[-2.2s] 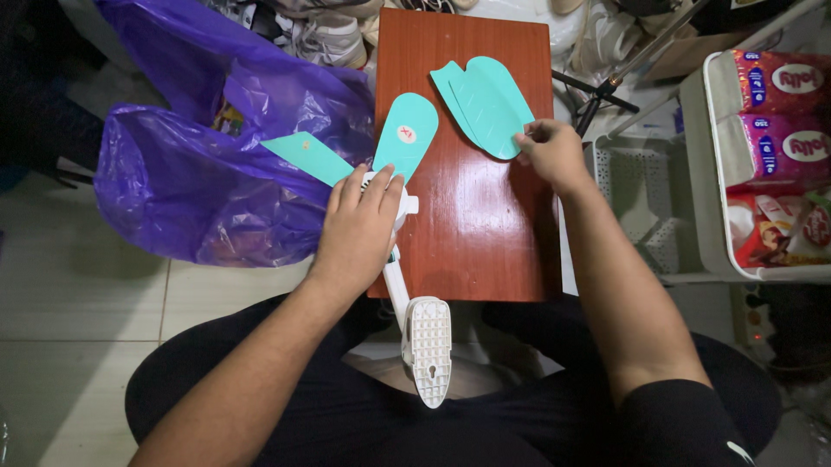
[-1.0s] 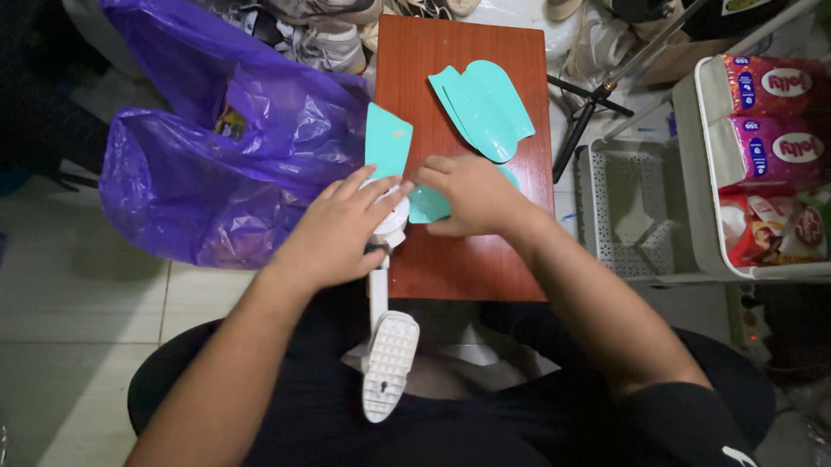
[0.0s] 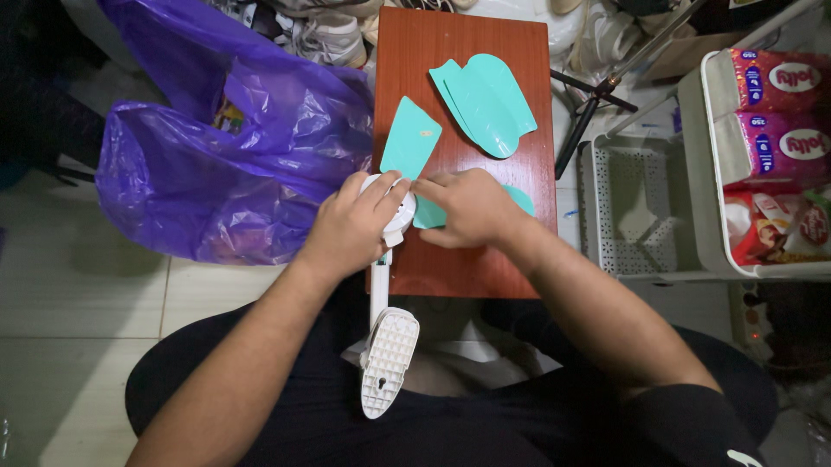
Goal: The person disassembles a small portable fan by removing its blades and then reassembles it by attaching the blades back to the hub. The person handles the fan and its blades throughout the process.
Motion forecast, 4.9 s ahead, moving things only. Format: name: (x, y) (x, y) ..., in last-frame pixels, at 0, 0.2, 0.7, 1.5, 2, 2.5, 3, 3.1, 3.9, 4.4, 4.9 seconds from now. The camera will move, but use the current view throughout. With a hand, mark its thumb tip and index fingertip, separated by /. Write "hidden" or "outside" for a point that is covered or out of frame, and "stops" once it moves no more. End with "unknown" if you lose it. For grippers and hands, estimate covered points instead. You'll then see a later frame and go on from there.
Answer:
teal fan blade with squared tip: (410, 137) (410, 137) (412, 134) (386, 127) (389, 126) (389, 126) (389, 128) (390, 129) (387, 130) (399, 133) (419, 144)
rounded teal fan blade with round sticker: (470, 206) (471, 206) (471, 206) (463, 179) (465, 178) (466, 180) (470, 180) (470, 178) (535, 76) (486, 102) (480, 110)
left hand: (391, 232)/(405, 181) (389, 231)/(407, 179) (388, 232)/(407, 180) (385, 218)/(386, 167) (385, 214)/(389, 164) (389, 212)/(390, 163) (390, 215)/(392, 164) (387, 217)/(392, 165) (382, 217)/(385, 166) (382, 224)/(386, 172) (392, 227)/(401, 183)
right hand: (427, 234)/(414, 185) (426, 233)/(415, 185) (427, 232)/(416, 182) (500, 160)/(498, 145) (513, 167)/(513, 173) (513, 166)/(514, 174) (515, 166)/(520, 176) (515, 163)/(519, 171) (560, 117)/(556, 118) (516, 131)/(521, 121) (496, 138)/(508, 129)

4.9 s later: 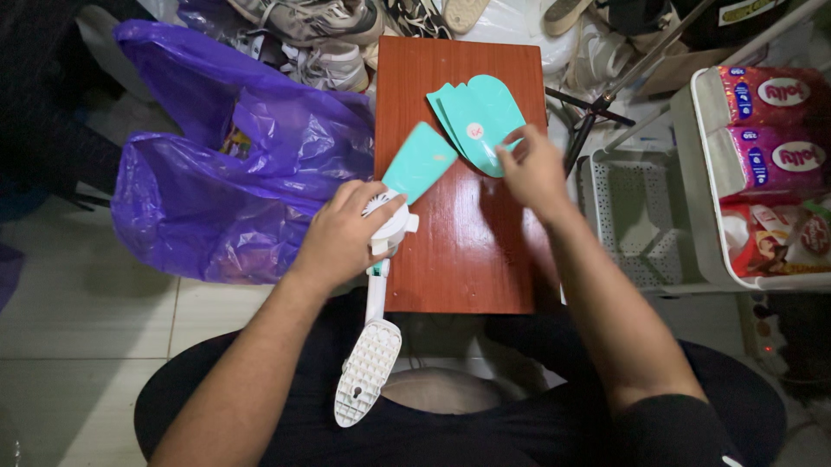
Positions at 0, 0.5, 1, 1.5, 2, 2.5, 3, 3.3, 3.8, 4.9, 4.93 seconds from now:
white clip-on fan body: (378, 276) (399, 272) (414, 272) (399, 279) (389, 289) (387, 290) (385, 304) (398, 314) (420, 302) (429, 265) (426, 259)
teal fan blade with squared tip: (419, 162) (389, 151) (375, 157) (354, 160) (335, 184) (337, 185) (327, 153) (414, 149) (475, 119) (458, 113) (458, 113)
left hand: (395, 242)/(403, 199) (408, 258)/(386, 183) (391, 246)/(397, 201) (357, 181)/(353, 181) (312, 145)/(301, 173) (306, 142)/(298, 165) (288, 122)/(290, 138) (386, 134)/(380, 149) (452, 107)/(444, 113) (395, 240)/(437, 273) (402, 248)/(439, 275)
right hand: (495, 153)/(506, 145) (414, 204)/(401, 190) (395, 234)/(411, 186) (381, 270)/(411, 209) (367, 299)/(382, 236) (363, 299)/(379, 239) (360, 317)/(371, 259) (380, 328)/(381, 270) (405, 324)/(402, 270) (431, 238)/(464, 177) (433, 233)/(466, 175)

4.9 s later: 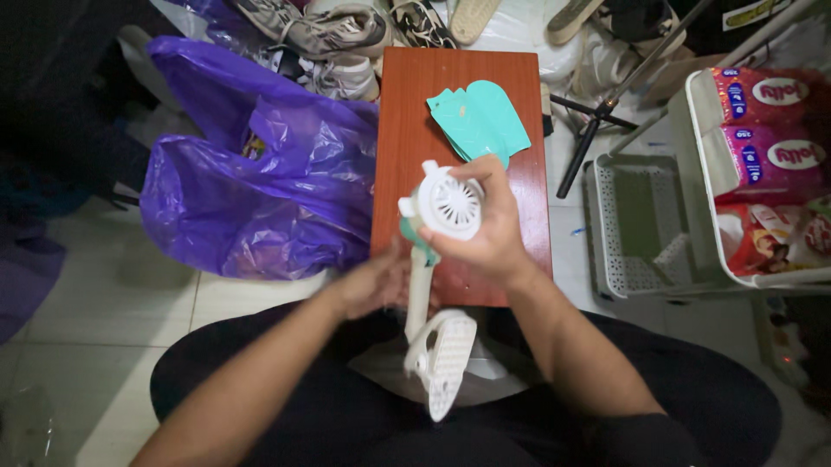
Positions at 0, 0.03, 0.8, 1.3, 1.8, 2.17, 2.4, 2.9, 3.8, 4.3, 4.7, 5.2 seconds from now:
white clip-on fan body: (423, 257) (423, 255) (428, 239) (426, 239) (395, 236) (390, 238) (401, 242) (426, 251) (411, 264) (394, 269) (392, 269) (400, 273)
left hand: (396, 239)/(437, 272) (402, 246)/(439, 273) (426, 287)/(421, 271) (427, 285)/(415, 272) (411, 247)/(412, 247) (398, 266)/(406, 259) (403, 276)/(417, 274) (379, 216)/(374, 190) (408, 229)/(387, 160) (408, 259)/(409, 200) (405, 265)/(423, 221) (413, 275)/(435, 233)
right hand: (425, 232)/(455, 175) (427, 227)/(457, 173) (498, 163)/(447, 156) (491, 160)/(442, 155) (490, 149)/(459, 130) (435, 215)/(410, 187) (415, 215)/(404, 193) (409, 211)/(416, 192) (412, 227)/(408, 187) (410, 262)/(392, 236) (454, 182)/(452, 160) (464, 146)/(479, 121)

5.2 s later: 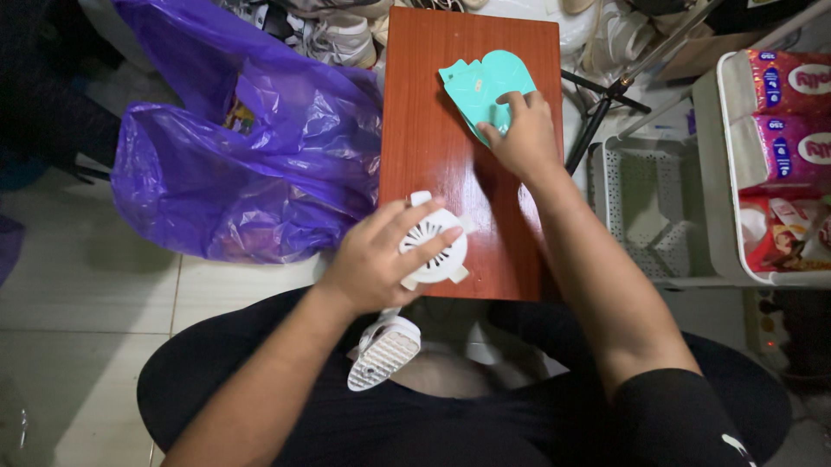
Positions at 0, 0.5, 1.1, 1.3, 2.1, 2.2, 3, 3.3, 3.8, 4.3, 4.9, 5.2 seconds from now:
white clip-on fan body: (418, 272) (432, 290) (426, 286) (420, 290) (430, 289) (430, 289) (431, 289) stops
teal fan blade with squared tip: (478, 96) (486, 99) (510, 145) (529, 180) (550, 205) (549, 205) (551, 210) (550, 215) (547, 220) (550, 226) (551, 235) (550, 234)
left hand: (430, 274)/(461, 233) (455, 288)/(468, 255) (445, 274)/(469, 241) (441, 273)/(470, 242) (457, 271)/(485, 245) (457, 271)/(484, 244) (461, 272)/(483, 244) (460, 272)/(482, 242) (460, 276)/(480, 245) (453, 275)/(477, 248) stops
right hand: (482, 128)/(501, 101) (490, 132)/(506, 90) (522, 144)/(522, 129) (534, 180)/(538, 163) (552, 203)/(548, 190) (553, 203)/(550, 189) (549, 208)/(544, 194) (541, 212)/(539, 200) (533, 220)/(533, 206) (600, 197)/(605, 167) (574, 202)/(578, 182) (570, 204)/(575, 183)

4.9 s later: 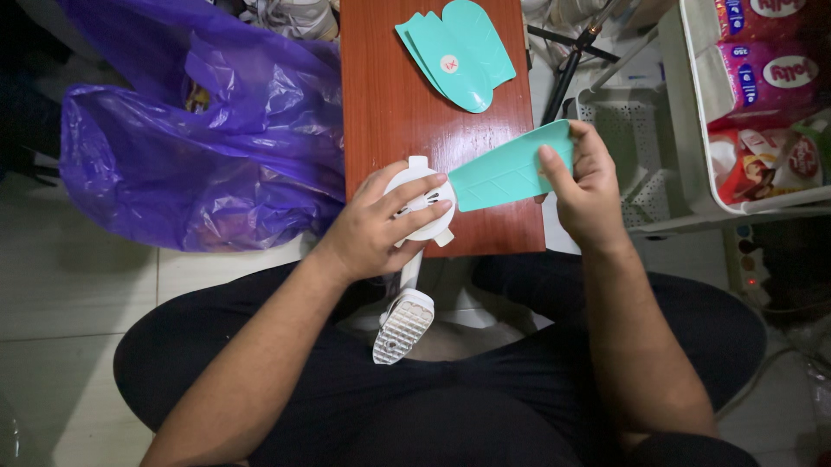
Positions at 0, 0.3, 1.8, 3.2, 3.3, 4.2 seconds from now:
teal fan blade with squared tip: (513, 169) (512, 169) (496, 256) (463, 296) stops
rounded teal fan blade with round sticker: (452, 61) (452, 61) (452, 61) (449, 56) (452, 51) (523, 157)
right hand: (542, 150)/(546, 130) (539, 152)/(543, 131) (522, 281)/(526, 256) (468, 74)/(488, 53) (467, 67)/(487, 50) (504, 168)/(511, 161)

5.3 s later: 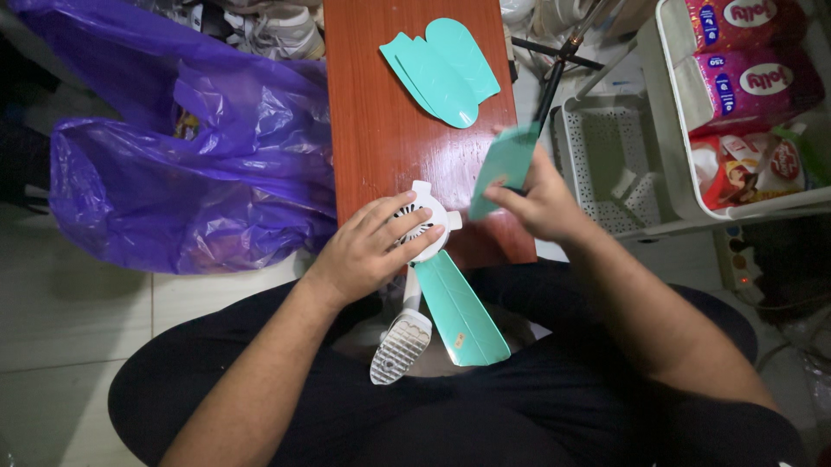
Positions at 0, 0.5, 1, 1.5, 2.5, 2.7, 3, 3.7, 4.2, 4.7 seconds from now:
teal fan blade with squared tip: (458, 311) (461, 313) (457, 313) (463, 312) (477, 314) (478, 314) (479, 314) (473, 318) (468, 320) (450, 323)
rounded teal fan blade with round sticker: (504, 170) (541, 180) (522, 195) (516, 214) (517, 220) (518, 222) (518, 224) (511, 227) (510, 230) (508, 243)
left hand: (419, 254)/(441, 230) (420, 254)/(442, 231) (416, 251)/(440, 230) (416, 249)/(442, 225) (429, 251)/(458, 229) (432, 255)/(459, 234) (433, 255)/(462, 235) (431, 255)/(459, 234) (430, 253)/(440, 238) (418, 252)/(434, 234)
right hand: (489, 191)/(498, 135) (530, 163)/(513, 192) (511, 175)/(506, 189) (507, 206)/(505, 194) (512, 216)/(514, 200) (509, 217)/(514, 201) (512, 220)/(515, 204) (504, 223)/(508, 207) (503, 226)/(506, 212) (495, 234)/(504, 227)

